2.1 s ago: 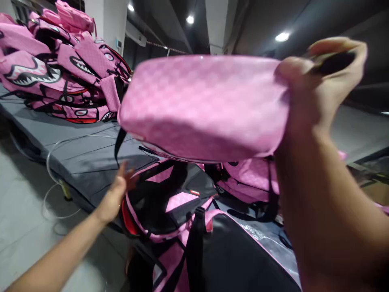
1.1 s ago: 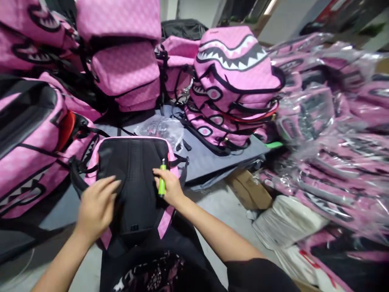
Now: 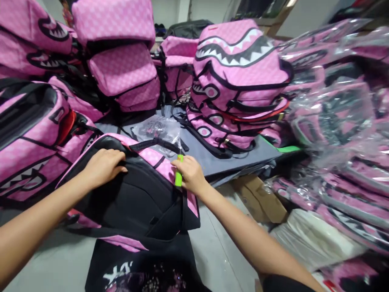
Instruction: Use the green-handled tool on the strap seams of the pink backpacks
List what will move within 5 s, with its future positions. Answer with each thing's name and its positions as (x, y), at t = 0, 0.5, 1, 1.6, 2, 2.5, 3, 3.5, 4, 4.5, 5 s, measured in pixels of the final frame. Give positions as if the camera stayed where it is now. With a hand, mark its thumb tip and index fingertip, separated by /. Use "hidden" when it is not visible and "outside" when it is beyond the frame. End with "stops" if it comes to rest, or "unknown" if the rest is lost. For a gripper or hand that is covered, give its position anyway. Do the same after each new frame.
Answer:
green-handled tool: (179, 170) (130, 195) (127, 196) (131, 178) (126, 165) (128, 170) stops
pink shark backpack: (131, 195) (113, 195) (119, 197) (121, 196) (121, 197) (122, 193) (120, 194) stops
left hand: (129, 167)/(125, 163) (108, 190)/(109, 196) (115, 171)/(119, 141) (122, 166)/(126, 141) (122, 164)/(120, 140) (118, 156)/(121, 143) stops
right hand: (172, 168)/(168, 165) (123, 191)/(116, 190) (124, 194)/(116, 195) (125, 183)/(122, 170) (121, 168)/(121, 166) (125, 173)/(118, 171) (125, 172)/(115, 173) (121, 172)/(119, 169) stops

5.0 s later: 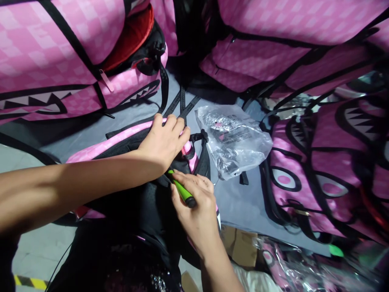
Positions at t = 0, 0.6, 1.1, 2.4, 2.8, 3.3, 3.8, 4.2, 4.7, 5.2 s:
green-handled tool: (182, 189) (181, 189) (180, 187) (159, 169) (160, 170) (159, 169) (163, 172) (161, 171) (162, 173) (159, 168)
pink shark backpack: (143, 193) (146, 195) (157, 200) (150, 190) (146, 192) (143, 190) (143, 192) (143, 189) (146, 190) (144, 196)
left hand: (173, 146)/(187, 129) (154, 161)/(186, 123) (148, 151)/(178, 119) (141, 138)/(166, 112) (141, 138)/(166, 113) (142, 138)/(167, 112) (144, 138)/(167, 112) (144, 138)/(167, 112) (143, 138)/(167, 112) (141, 135)/(165, 111)
right hand: (175, 185)/(170, 177) (173, 184)/(171, 177) (173, 185)/(171, 178) (153, 169)/(148, 159) (154, 170)/(146, 159) (151, 166)/(150, 157) (154, 169)/(149, 158) (154, 169)/(148, 158) (154, 168)/(150, 157) (147, 165)/(145, 153)

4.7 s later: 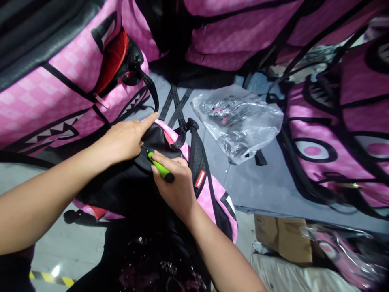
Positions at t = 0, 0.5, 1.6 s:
green-handled tool: (160, 167) (158, 164) (249, 161)
right hand: (152, 165)/(146, 156) (147, 163)/(142, 154) (249, 163)/(240, 159)

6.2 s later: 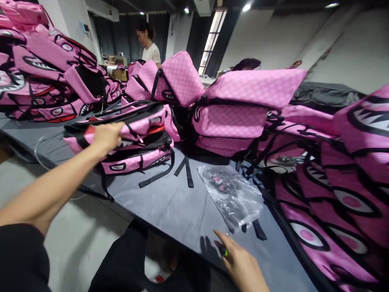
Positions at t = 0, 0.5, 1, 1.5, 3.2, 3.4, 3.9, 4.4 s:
green-handled tool: (226, 253) (285, 233) (230, 246) (185, 256) hidden (233, 274) (228, 234) (220, 227)
pink shark backpack: (119, 128) (143, 161) (206, 237) (170, 247) (168, 224) (164, 217) (161, 204) (160, 199)
left hand: (121, 134)/(124, 125) (122, 122)/(118, 114) (147, 242)/(177, 256) (172, 255)/(182, 235) (190, 213)/(186, 196) (193, 223)/(193, 206) (195, 220)/(193, 217) (197, 218)/(194, 215)
right hand: (228, 249)/(214, 231) (254, 221)/(256, 214) outside (200, 257)/(188, 236) unknown

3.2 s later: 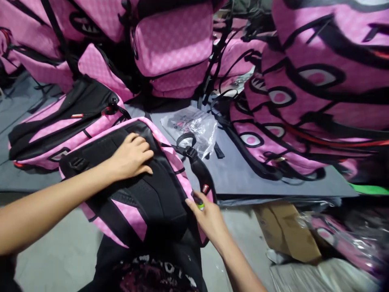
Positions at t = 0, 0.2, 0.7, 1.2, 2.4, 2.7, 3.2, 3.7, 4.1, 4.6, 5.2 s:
green-handled tool: hidden (194, 197) (188, 168) (181, 165) (183, 164) (183, 181) (174, 188) (173, 201) (180, 191) (174, 174) (171, 173)
pink shark backpack: (134, 187) (131, 181) (124, 172) (120, 168) (126, 169) (133, 185) (155, 217) (155, 202) (153, 198) (149, 195) (148, 192)
left hand: (152, 166)/(145, 153) (161, 173)/(157, 159) (161, 170)/(159, 168) (162, 167)/(160, 166) (161, 167)/(157, 162) (152, 166)/(141, 155) (152, 171)/(151, 166) (153, 165)/(163, 134) (152, 167)/(166, 133) (156, 163)/(169, 137) (152, 154)/(162, 136)

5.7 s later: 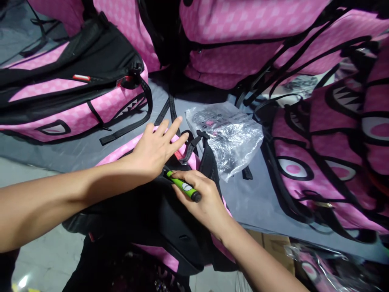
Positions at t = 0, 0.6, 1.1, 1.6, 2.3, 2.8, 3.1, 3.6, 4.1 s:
green-handled tool: (183, 186) (177, 184) (182, 186) (178, 183) (179, 185) (178, 185) (175, 192) (167, 200) (166, 199)
pink shark backpack: (152, 207) (148, 205) (147, 205) (146, 205) (146, 204) (149, 207) (157, 208) (159, 218) (157, 216)
left hand: (164, 155)/(185, 135) (166, 152)/(184, 133) (165, 152)/(183, 134) (164, 153)/(185, 135) (165, 152)/(185, 134) (163, 155)/(182, 134) (146, 163)/(178, 128) (136, 166)/(171, 128) (127, 159)/(158, 120)
right hand: (175, 184)/(169, 177) (169, 180)/(169, 176) (170, 179)/(170, 174) (169, 179)/(170, 174) (169, 179)/(169, 174) (169, 178)/(168, 174) (165, 189)/(163, 183) (158, 198)/(154, 191) (156, 195)/(153, 186)

